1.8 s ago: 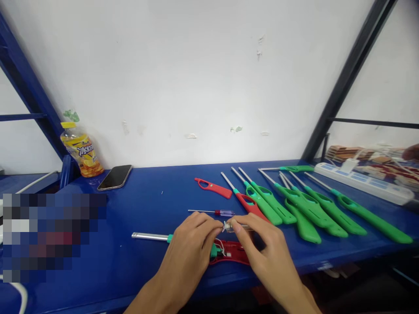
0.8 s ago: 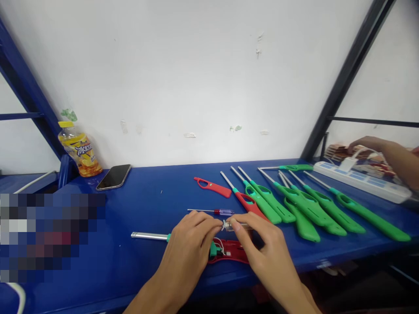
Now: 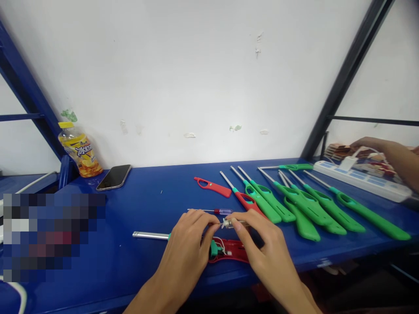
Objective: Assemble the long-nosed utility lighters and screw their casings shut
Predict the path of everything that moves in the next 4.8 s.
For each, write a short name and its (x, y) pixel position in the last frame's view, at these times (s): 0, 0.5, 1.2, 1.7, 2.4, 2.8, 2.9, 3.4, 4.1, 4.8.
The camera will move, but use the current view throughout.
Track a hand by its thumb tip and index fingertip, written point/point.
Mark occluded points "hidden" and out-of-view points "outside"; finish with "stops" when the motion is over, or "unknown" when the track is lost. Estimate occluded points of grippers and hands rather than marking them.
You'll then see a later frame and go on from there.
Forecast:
red utility lighter with metal barrel: (215, 249) (215, 249) (215, 249) (215, 249) (215, 249) (215, 249) (215, 249) (215, 249) (215, 249) (209, 243)
left hand: (213, 222)/(220, 230) (214, 223)/(221, 232) (215, 222)/(222, 229) (213, 221)/(219, 230) (213, 222)/(221, 233) (212, 220)/(217, 227) (211, 220)/(217, 229) (211, 221)/(218, 231) (198, 221)/(211, 218) (185, 235)/(191, 238)

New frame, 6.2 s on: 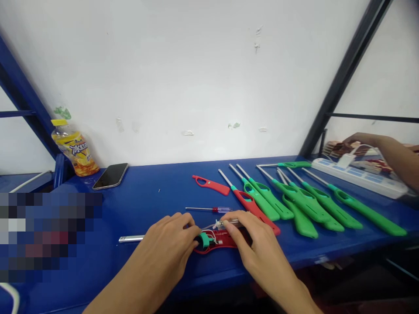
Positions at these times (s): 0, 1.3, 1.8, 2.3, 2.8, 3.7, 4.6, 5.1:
clear lighter fuel tank: (232, 223) (233, 228) (230, 231) stops
left hand: (190, 236)/(200, 240) (189, 232)/(195, 242) (176, 230)/(189, 240) (181, 232)/(191, 241) (180, 233)/(195, 241) (200, 244)/(209, 247) (201, 246)/(210, 248) (191, 238)/(205, 238)
right hand: (228, 222)/(220, 224) (230, 222)/(223, 233) (227, 225)/(219, 235) (227, 227)/(219, 237) (224, 228)/(218, 237) (227, 229)/(216, 224) (227, 229)/(217, 229) (227, 229)/(217, 230)

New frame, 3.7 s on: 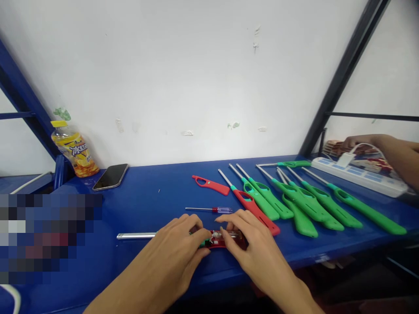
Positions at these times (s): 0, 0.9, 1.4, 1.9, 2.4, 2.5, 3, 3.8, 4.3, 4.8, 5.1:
left hand: (200, 244)/(208, 247) (200, 246)/(210, 248) (191, 238)/(205, 237) (172, 228)/(176, 241) (166, 230)/(178, 241) (166, 230)/(177, 242) (161, 233)/(176, 243) (167, 228)/(175, 242) stops

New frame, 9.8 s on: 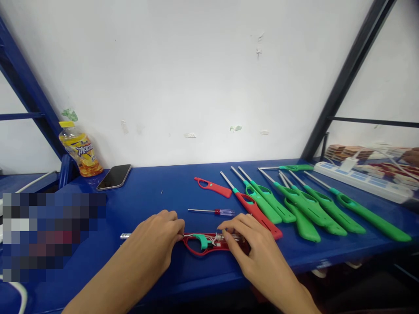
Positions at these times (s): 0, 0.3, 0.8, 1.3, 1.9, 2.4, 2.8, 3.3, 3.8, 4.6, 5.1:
red casing half cover: (214, 187) (214, 187) (214, 187) (214, 187) (214, 187) (212, 188) (206, 190) (218, 226) (214, 242) stops
left hand: (172, 230)/(177, 243) (172, 230)/(177, 243) (172, 230)/(178, 243) (171, 230)/(177, 244) (172, 230)/(178, 243) (174, 231)/(180, 243) (169, 219)/(181, 193) (173, 228)/(191, 213) (176, 234)/(183, 241) (175, 236)/(182, 247) (176, 237)/(183, 247)
right hand: (227, 230)/(218, 234) (227, 231)/(219, 235) (227, 231)/(219, 235) (227, 230)/(218, 235) (229, 229)/(220, 233) (215, 192)/(214, 187) (208, 200)/(206, 192) (228, 237)/(215, 219) (223, 255)/(214, 236) (223, 250)/(212, 237) (224, 249)/(212, 243)

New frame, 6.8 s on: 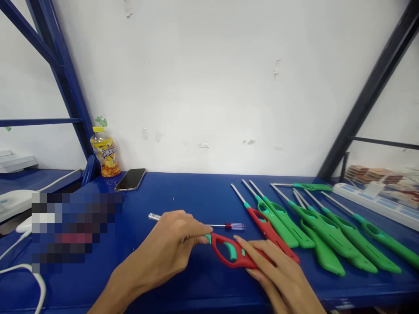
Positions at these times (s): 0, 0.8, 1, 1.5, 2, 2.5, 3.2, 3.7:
red utility lighter with metal barrel: (228, 251) (231, 251) (229, 252) (236, 255) (237, 253) (236, 254) (241, 262) (235, 258)
red casing half cover: (243, 256) (243, 251) (243, 253) (250, 252) (251, 251) (252, 254) (257, 261) (251, 257)
left hand: (201, 232)/(209, 247) (206, 240)/(221, 250) (220, 247)/(223, 251) (225, 248)/(235, 245) (228, 249)/(236, 247) (211, 241)/(220, 254) (242, 262)/(237, 255) (222, 253)/(237, 232)
right hand: (253, 268)/(239, 239) (264, 262)/(245, 246) (263, 255)/(245, 258) (272, 251)/(245, 258) (264, 249)/(253, 281) (254, 266)/(260, 293) (249, 265)/(240, 266) (255, 259)/(243, 256)

